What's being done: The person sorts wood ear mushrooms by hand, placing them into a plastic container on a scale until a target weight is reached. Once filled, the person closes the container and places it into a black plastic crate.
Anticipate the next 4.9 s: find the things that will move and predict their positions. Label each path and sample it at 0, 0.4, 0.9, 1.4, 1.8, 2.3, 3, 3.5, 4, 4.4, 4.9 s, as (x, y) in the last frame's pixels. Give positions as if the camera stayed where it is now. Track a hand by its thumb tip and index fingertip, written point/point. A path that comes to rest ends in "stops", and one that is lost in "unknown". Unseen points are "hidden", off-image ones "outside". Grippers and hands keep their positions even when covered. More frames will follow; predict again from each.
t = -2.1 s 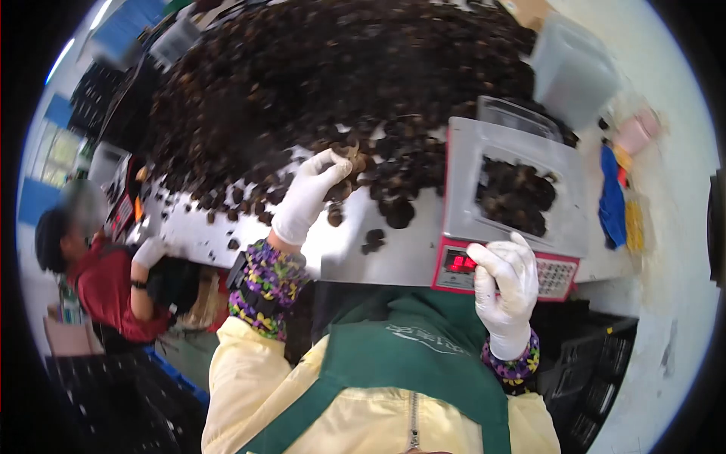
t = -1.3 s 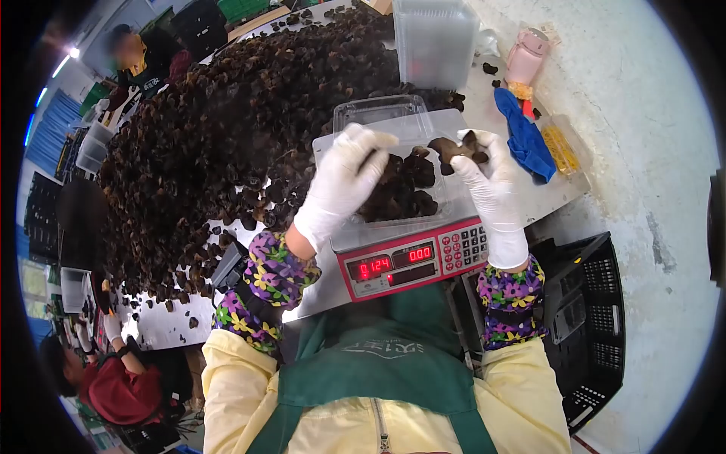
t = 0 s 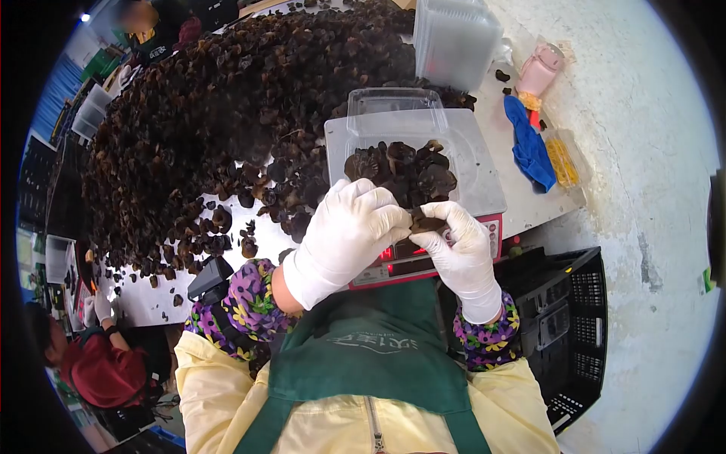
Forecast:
clear plastic clamshell container: (400, 167) (400, 167) (400, 167) (400, 167) (400, 167) (400, 167) (400, 167) (400, 167) (402, 177) (392, 183) (475, 247)
brown wood ear mushroom cluster: (424, 221) (415, 238) (414, 239) (436, 152) (426, 158) hidden hidden hidden hidden hidden hidden
left hand: (400, 232)/(399, 226) (387, 245)/(386, 240) (387, 241)/(386, 241) (307, 270)/(300, 270) (280, 255)/(288, 245) (349, 191)/(342, 152) (278, 224)/(277, 211) (307, 225)/(303, 203) (326, 190)/(343, 193) (335, 216)/(337, 207) (412, 293)/(408, 250)
right hand: (410, 236)/(423, 210) (398, 253)/(409, 227) (399, 254)/(407, 228) (439, 170)/(448, 134) (459, 168)/(460, 147) (463, 192)/(470, 167) (485, 195)/(486, 175) (477, 123)/(463, 118) (455, 178)/(459, 148) (445, 230)/(450, 228) (506, 318)/(540, 264)

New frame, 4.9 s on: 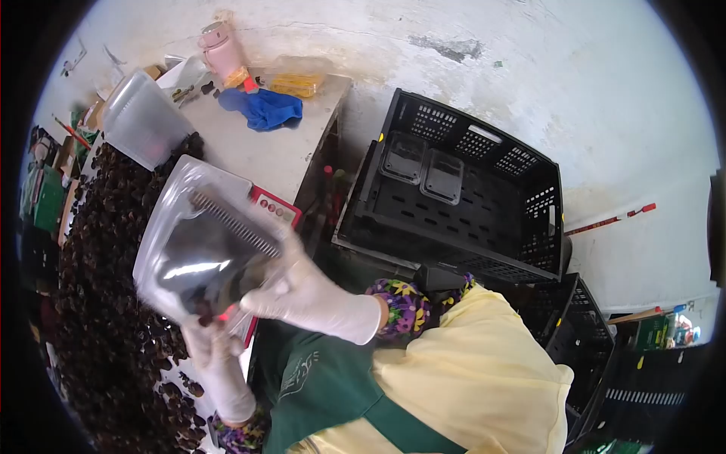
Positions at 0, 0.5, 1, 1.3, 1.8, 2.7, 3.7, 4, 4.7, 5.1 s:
clear plastic clamshell container: (213, 259) (484, 174) (449, 175) hidden hidden hidden hidden hidden hidden hidden
clear plastic clamshell container: hidden hidden hidden hidden hidden (161, 159) (176, 241) stops
small dark wood ear mushroom pieces: (213, 372) (213, 372) (213, 372) (213, 372) (213, 372) (213, 372) (213, 372) (215, 374) (210, 371) (228, 396)
left hand: (221, 329)/(198, 306) (179, 369)/(174, 359) (197, 410)/(190, 417) (204, 411)/(195, 417) (206, 413)/(196, 416) (202, 409)/(188, 414) (194, 409)/(186, 410) (199, 409)/(194, 410) (195, 401)/(187, 398) (196, 400)/(189, 398)
right hand: (243, 291)/(243, 214) (496, 156)/(501, 155) (452, 187)/(465, 159) (446, 178)/(443, 164) (175, 59)/(170, 53) (142, 192)/(130, 196) (229, 383)/(216, 385) (213, 374)/(203, 375) (204, 372)/(198, 372) (224, 394)/(215, 399)

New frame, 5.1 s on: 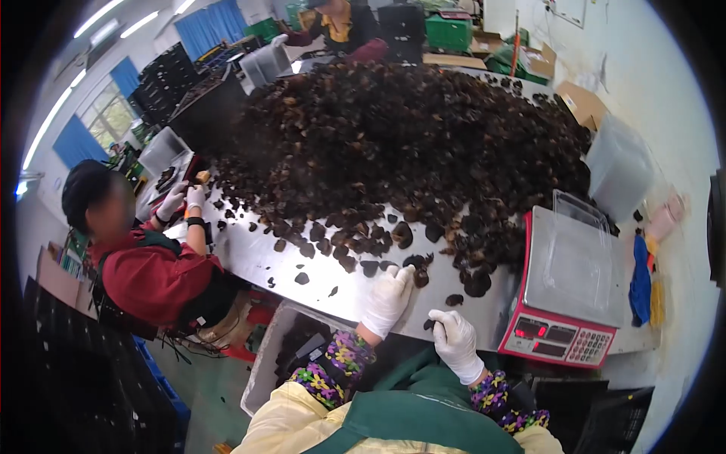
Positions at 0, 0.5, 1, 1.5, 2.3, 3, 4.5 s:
small dark wood ear mushroom pieces: (430, 325) (438, 318) (450, 309) (447, 310) (447, 312) (445, 312) (444, 320)
left hand: (410, 278)/(411, 269) (410, 279)/(413, 269) (405, 278)/(406, 268) (408, 279)/(410, 272) (412, 279)/(412, 272) (410, 281)/(411, 273) (392, 269)/(389, 258)
right hand: (437, 323)/(433, 314) (447, 318)/(446, 307) (454, 308)/(449, 297) (454, 310)/(448, 300) (453, 309)/(447, 301) (453, 311)/(446, 302) (450, 318)/(444, 308)

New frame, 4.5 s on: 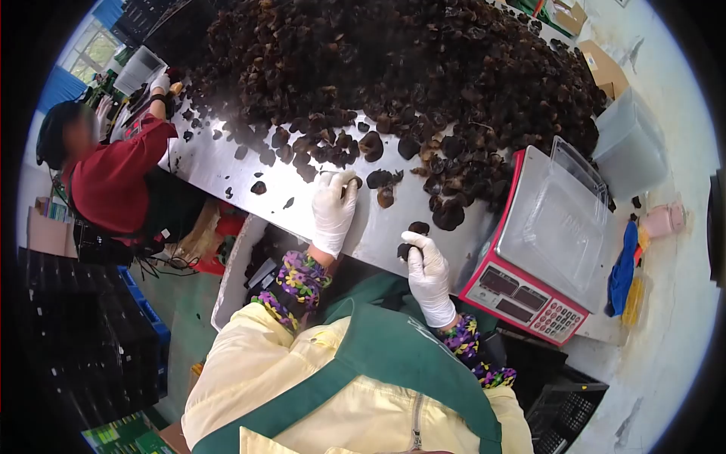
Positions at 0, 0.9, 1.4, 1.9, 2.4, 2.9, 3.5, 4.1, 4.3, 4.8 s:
small dark wood ear mushroom pieces: (405, 251) (420, 226) (412, 228) (580, 247) hidden hidden hidden hidden hidden hidden
black wood ear mushroom piece: (354, 184) (344, 183) (388, 202) hidden hidden hidden hidden hidden hidden hidden
dark wood ear mushroom scrap: hidden hidden hidden hidden (433, 142) (404, 130) (278, 222) hidden hidden hidden
light brown wood ear mushroom: hidden hidden hidden hidden hidden hidden hidden (449, 126) (424, 128) (350, 139)
left hand: (353, 184)/(352, 172) (339, 177)/(344, 168) (388, 206)/(385, 197) (565, 240)/(579, 224) (433, 148)/(434, 135) (401, 130)/(401, 120) (269, 228)/(271, 216) (440, 135)/(446, 128) (439, 114)/(437, 112) (337, 127)/(348, 123)
right hand: (412, 249)/(406, 237) (438, 232)/(436, 217) (416, 236)/(418, 222) (576, 249)/(588, 226) (448, 280)/(448, 265) (408, 257)/(404, 246) (409, 259)/(405, 248) stops

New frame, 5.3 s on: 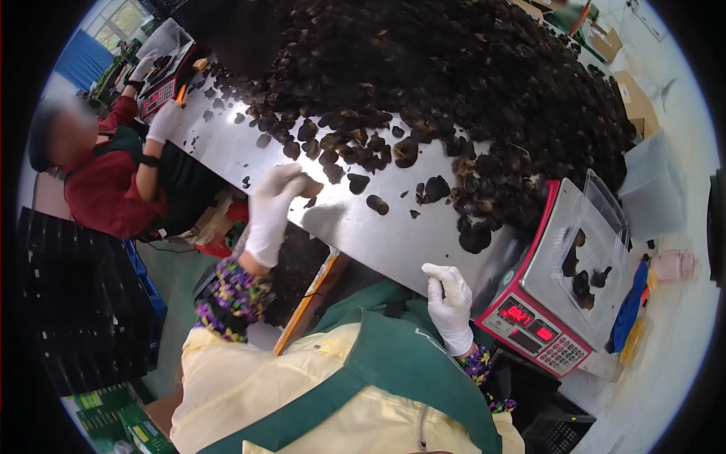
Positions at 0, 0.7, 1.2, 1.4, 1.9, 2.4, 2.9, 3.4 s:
large round black wood ear mushroom: (474, 237) (474, 237) (474, 237) (474, 237) (474, 237) (474, 237) (416, 233) hidden
left hand: (299, 177)/(301, 169) (381, 172)/(380, 161) (361, 189)/(360, 183) (355, 203)/(350, 200) (287, 249)/(283, 247) (461, 236)/(466, 221) (406, 224)/(403, 223) (407, 226)/(415, 195)
right hand: (433, 276)/(429, 269) (433, 276)/(430, 269) (434, 276)/(430, 268) (430, 275)/(425, 264) (433, 275)/(432, 257) (436, 296)/(435, 283) (434, 295)/(434, 285) (433, 286)/(432, 277)

